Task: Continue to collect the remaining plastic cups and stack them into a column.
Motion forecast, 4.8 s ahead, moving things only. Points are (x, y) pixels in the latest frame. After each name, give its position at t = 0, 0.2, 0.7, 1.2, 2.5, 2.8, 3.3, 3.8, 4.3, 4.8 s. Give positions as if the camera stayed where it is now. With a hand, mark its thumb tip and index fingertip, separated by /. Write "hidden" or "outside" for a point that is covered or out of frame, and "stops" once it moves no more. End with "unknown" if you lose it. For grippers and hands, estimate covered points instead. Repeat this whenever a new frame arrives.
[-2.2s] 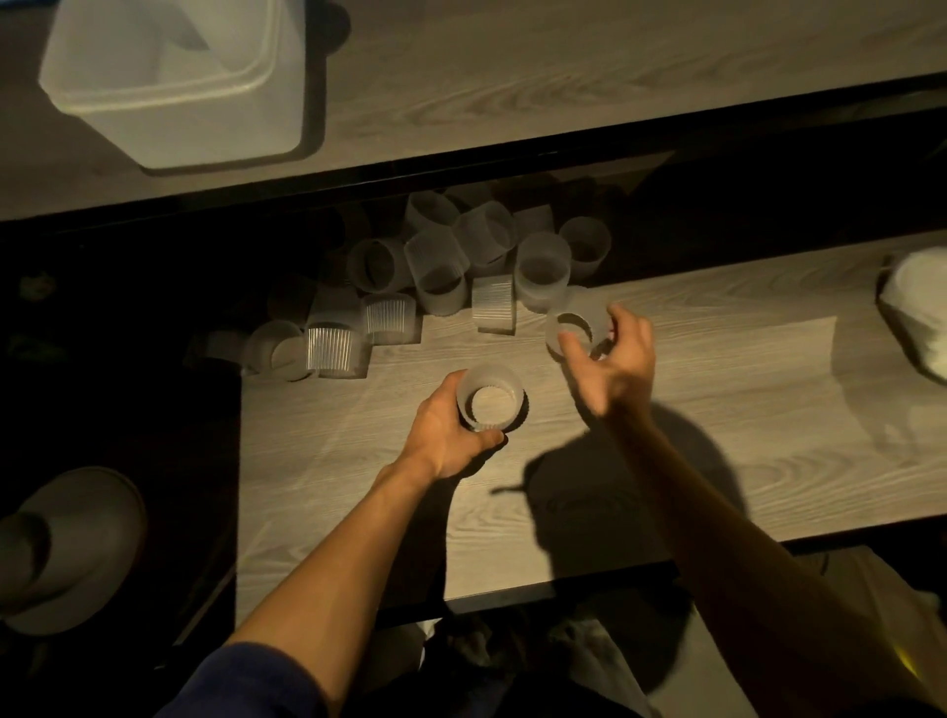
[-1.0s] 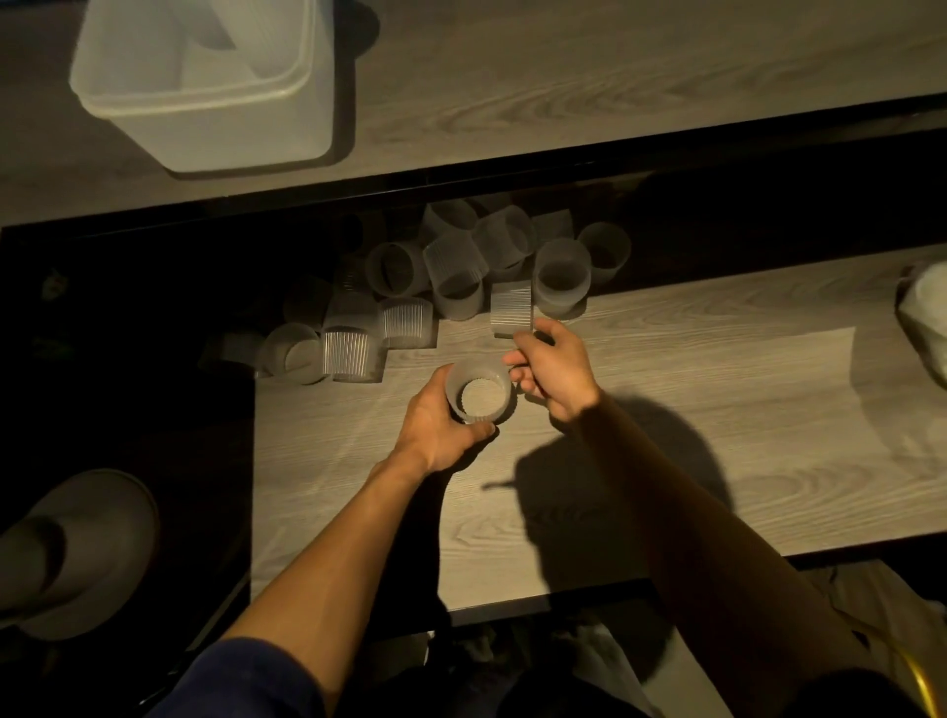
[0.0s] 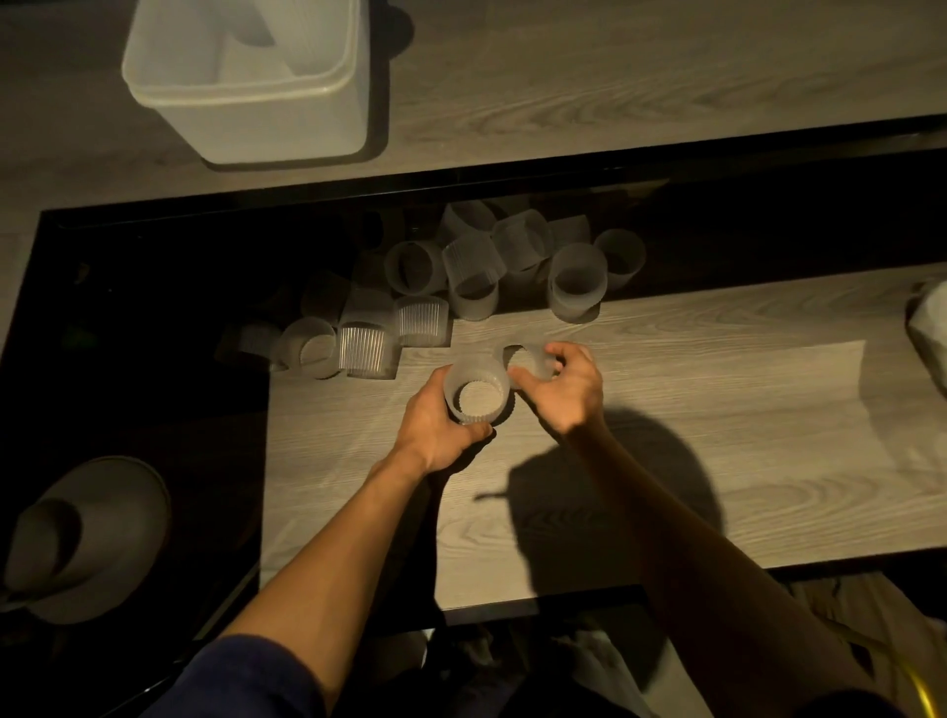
stack of translucent plastic cups: (476, 391) (472, 392) (473, 393) (470, 393) (500, 375) (509, 383) stops
translucent ribbed plastic cup: (530, 366) (521, 356) (501, 339) (468, 382) hidden hidden hidden hidden hidden hidden
translucent ribbed plastic cup: (577, 272) (577, 272) (577, 272) (577, 272) (579, 269) (522, 343) (513, 366) hidden hidden hidden
translucent ribbed plastic cup: (574, 302) (574, 302) (574, 302) (574, 302) (574, 302) (574, 302) (574, 302) (574, 302) (577, 285) (516, 353)
left hand: (491, 427)/(464, 371) (488, 429)/(459, 372) (488, 430)/(460, 377) (491, 432)/(468, 381) (511, 415)/(485, 356) (522, 418)/(502, 361) (526, 419)/(503, 364) (521, 417)/(496, 359) (519, 412)/(490, 355) (521, 415)/(499, 362)
right hand: (511, 370)/(542, 349) (511, 385)/(547, 345) (495, 367)/(531, 312) (464, 404)/(481, 338) (590, 260)/(598, 277) (524, 373)/(539, 316) (526, 400)/(532, 335) (560, 347)/(599, 311) (557, 301)/(595, 290) (507, 386)/(529, 323)

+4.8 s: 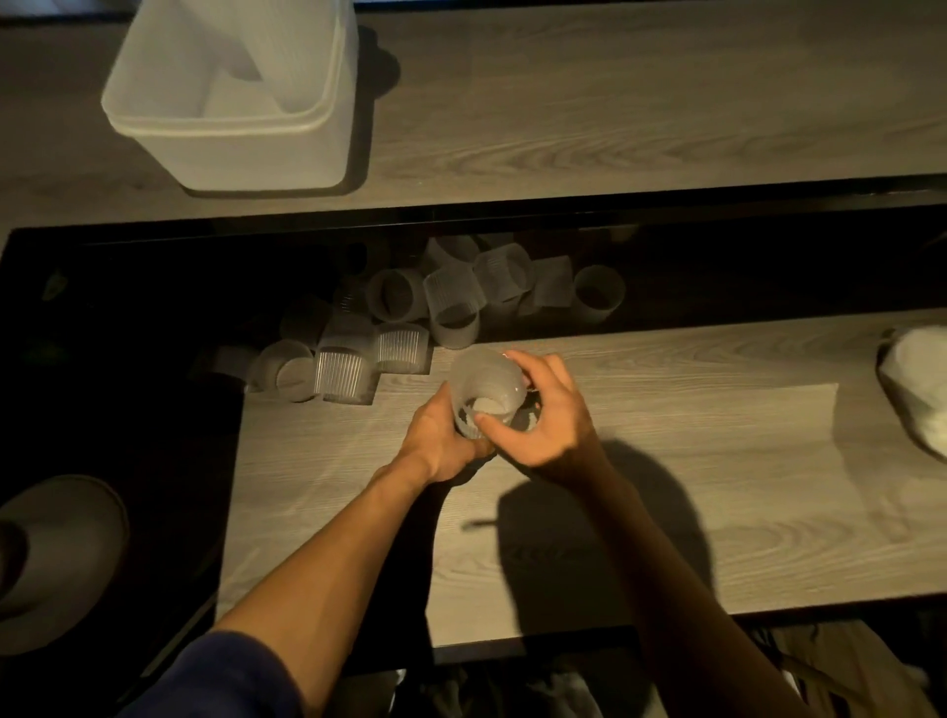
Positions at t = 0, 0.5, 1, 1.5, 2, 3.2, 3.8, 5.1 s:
stack of translucent plastic cups: (485, 406) (487, 402) (489, 396) (489, 397) (486, 398) (495, 385) (493, 389) (370, 427)
translucent ribbed plastic cup: (550, 283) (550, 283) (553, 331) (499, 301) (474, 354) hidden hidden hidden
translucent ribbed plastic cup: (598, 293) (598, 293) (598, 293) (598, 293) (598, 293) (598, 293) (571, 313) hidden
left hand: (496, 447)/(476, 391) (499, 444)/(474, 384) (498, 437)/(476, 381) (498, 438)/(478, 382) (500, 436)/(476, 387) (508, 425)/(483, 372) (506, 430)/(484, 377) (388, 469)/(360, 419)
right hand: (480, 418)/(505, 355) (499, 454)/(515, 352) (546, 332)/(548, 356) (502, 357)/(533, 307) (487, 409)/(500, 344) (584, 331)/(633, 310) (558, 335)/(606, 299) (415, 377)/(425, 365)

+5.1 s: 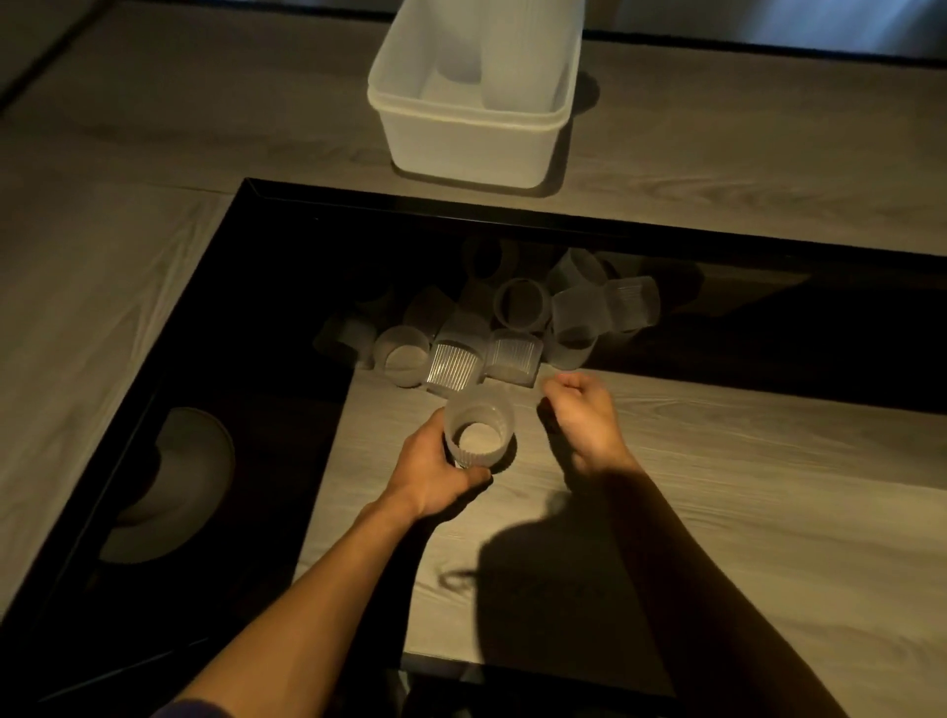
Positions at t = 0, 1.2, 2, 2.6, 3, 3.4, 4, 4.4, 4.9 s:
stack of translucent plastic cups: (478, 428) (486, 448) (485, 453) (486, 439) (482, 434) (486, 427) (484, 429) (484, 423) (496, 419)
translucent ribbed plastic cup: (521, 305) (491, 425) (487, 431) hidden hidden hidden hidden hidden hidden
translucent ribbed plastic cup: (513, 357) (513, 357) (513, 357) (513, 357) (511, 369) (539, 359) (487, 411) hidden hidden
left hand: (489, 473)/(469, 417) (504, 489)/(479, 433) (506, 494)/(480, 433) (501, 486)/(482, 426) (492, 482)/(469, 422) (495, 474)/(473, 416) (496, 469)/(474, 419) (500, 471)/(476, 415) (430, 385)/(426, 380)
right hand: (536, 388)/(544, 378) (482, 455)/(507, 373) (481, 462)/(497, 384) (448, 462)/(484, 376) (507, 358)/(539, 368) (534, 368)/(567, 339) (477, 445)/(492, 359) (468, 462)/(488, 362) (477, 449)/(508, 386)

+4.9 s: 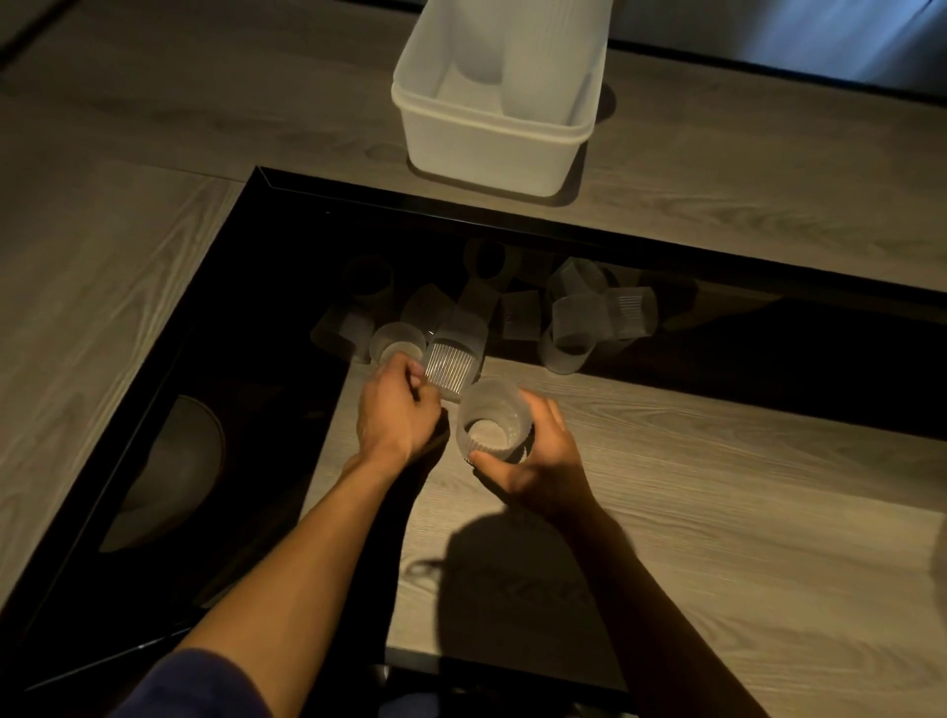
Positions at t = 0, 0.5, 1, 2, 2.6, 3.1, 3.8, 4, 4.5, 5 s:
stack of translucent plastic cups: (494, 422) (498, 426) (510, 440) (509, 445) (510, 437) (506, 434) (504, 433) (503, 433) (508, 456) (506, 453)
translucent ribbed plastic cup: (450, 369) (454, 377) (450, 357) (522, 425) (512, 433) hidden hidden hidden hidden hidden
translucent ribbed plastic cup: (397, 346) (397, 346) (397, 346) (397, 346) (397, 346) (397, 346) (410, 371) (434, 356) (513, 429) (514, 430)
left hand: (428, 384)/(424, 378) (467, 399)/(441, 363) (451, 363)/(413, 332) (500, 459)/(500, 383) (513, 476)/(497, 383) (420, 371)/(357, 335) (423, 381)/(392, 361) (435, 378)/(409, 342) (513, 468)/(503, 387) (510, 463)/(493, 388)
right hand: (474, 450)/(508, 389) (478, 462)/(507, 397) (489, 470)/(522, 408) (486, 470)/(533, 402) (486, 473)/(523, 404) (482, 464)/(520, 404) (479, 465)/(516, 402) (477, 462)/(518, 401) (477, 477)/(524, 410) (471, 474)/(520, 408)

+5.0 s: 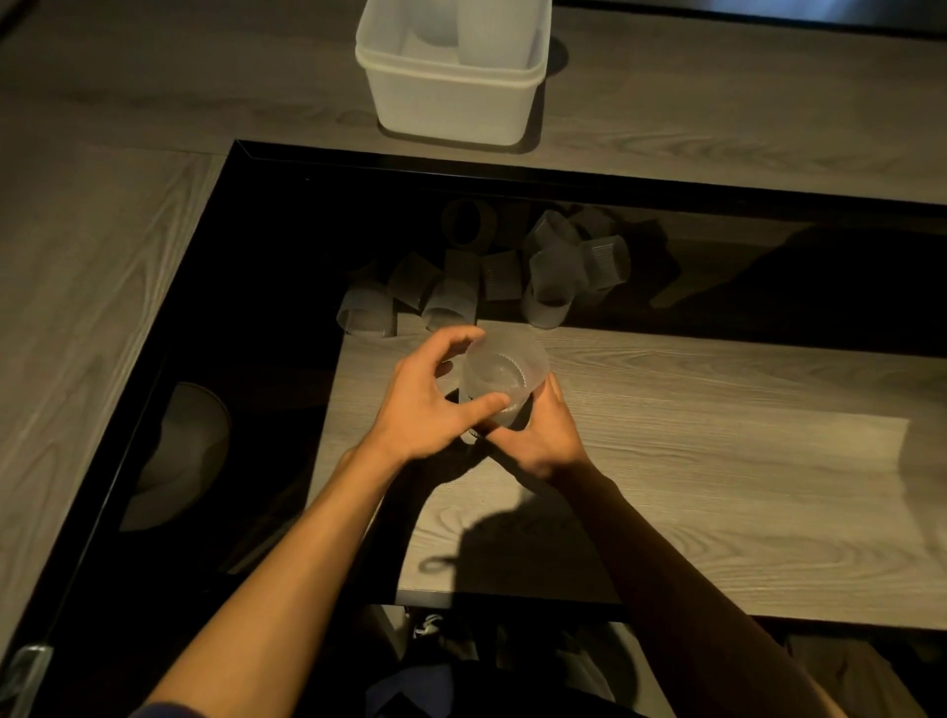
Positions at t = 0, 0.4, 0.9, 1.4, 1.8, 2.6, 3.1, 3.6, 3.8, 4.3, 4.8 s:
stack of translucent plastic cups: (500, 397) (497, 386) (499, 381) (499, 383) (495, 381) (496, 391) (492, 371) (495, 374) (491, 370) (495, 383) (502, 384)
translucent ribbed plastic cup: (450, 303) (450, 303) (451, 304) (454, 315) (470, 299) (499, 370) hidden hidden hidden hidden hidden
translucent ribbed plastic cup: (367, 308) (367, 308) (367, 308) (367, 308) (367, 308) (367, 308) (370, 297) (374, 302) (410, 302) (495, 335) (516, 348)
left hand: (504, 398)/(482, 332) (490, 421)/(472, 339) (470, 315)/(412, 305) (465, 323)/(431, 317) (468, 320)/(446, 258) (527, 389)/(502, 319) (404, 312)/(320, 301) (386, 316)/(347, 307) (407, 330)/(382, 296) (492, 382)/(493, 300) (512, 394)/(518, 310)

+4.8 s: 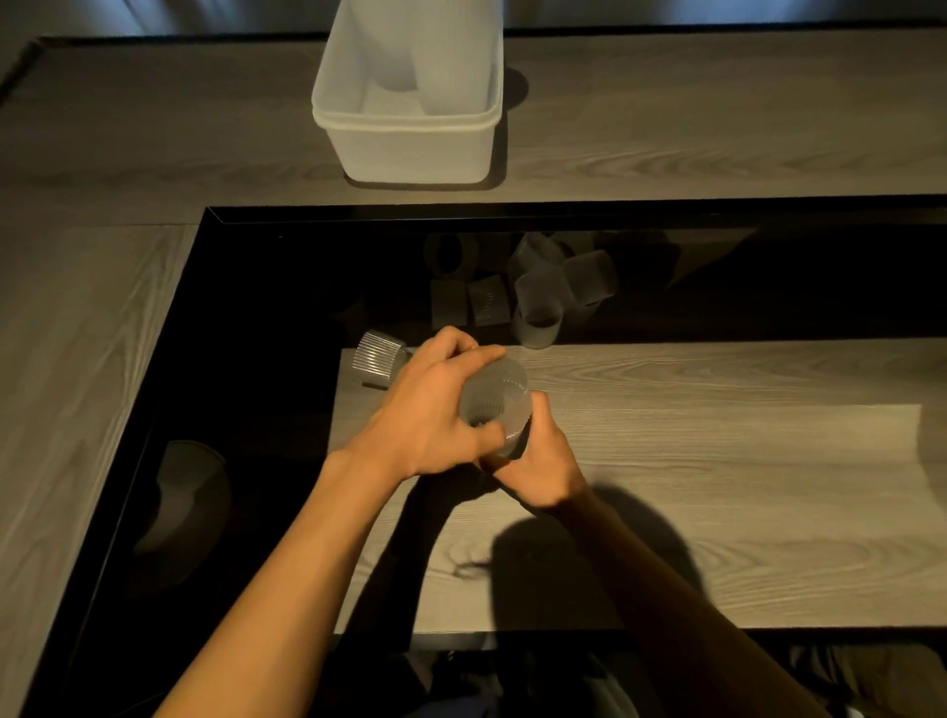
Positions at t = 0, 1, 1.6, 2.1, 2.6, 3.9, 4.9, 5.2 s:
translucent ribbed plastic cup: (380, 357) (364, 416) (481, 352) (496, 407) hidden hidden hidden hidden
translucent ribbed plastic cup: hidden (339, 298) (339, 298) (339, 298) (339, 298) (342, 310) (497, 390) (497, 392)
left hand: (503, 430)/(502, 343) (372, 390)/(360, 423) (497, 388)/(460, 332) (504, 448)/(474, 370) (477, 410)/(458, 363) (358, 315)/(339, 322) (501, 416)/(479, 352) (493, 426)/(469, 361)
right hand: (470, 449)/(509, 400) (473, 454)/(508, 401) (469, 453)/(509, 400) (473, 459)/(513, 401) (476, 457)/(509, 405) (472, 443)/(504, 379) (465, 469)/(492, 392) (473, 450)/(509, 393)

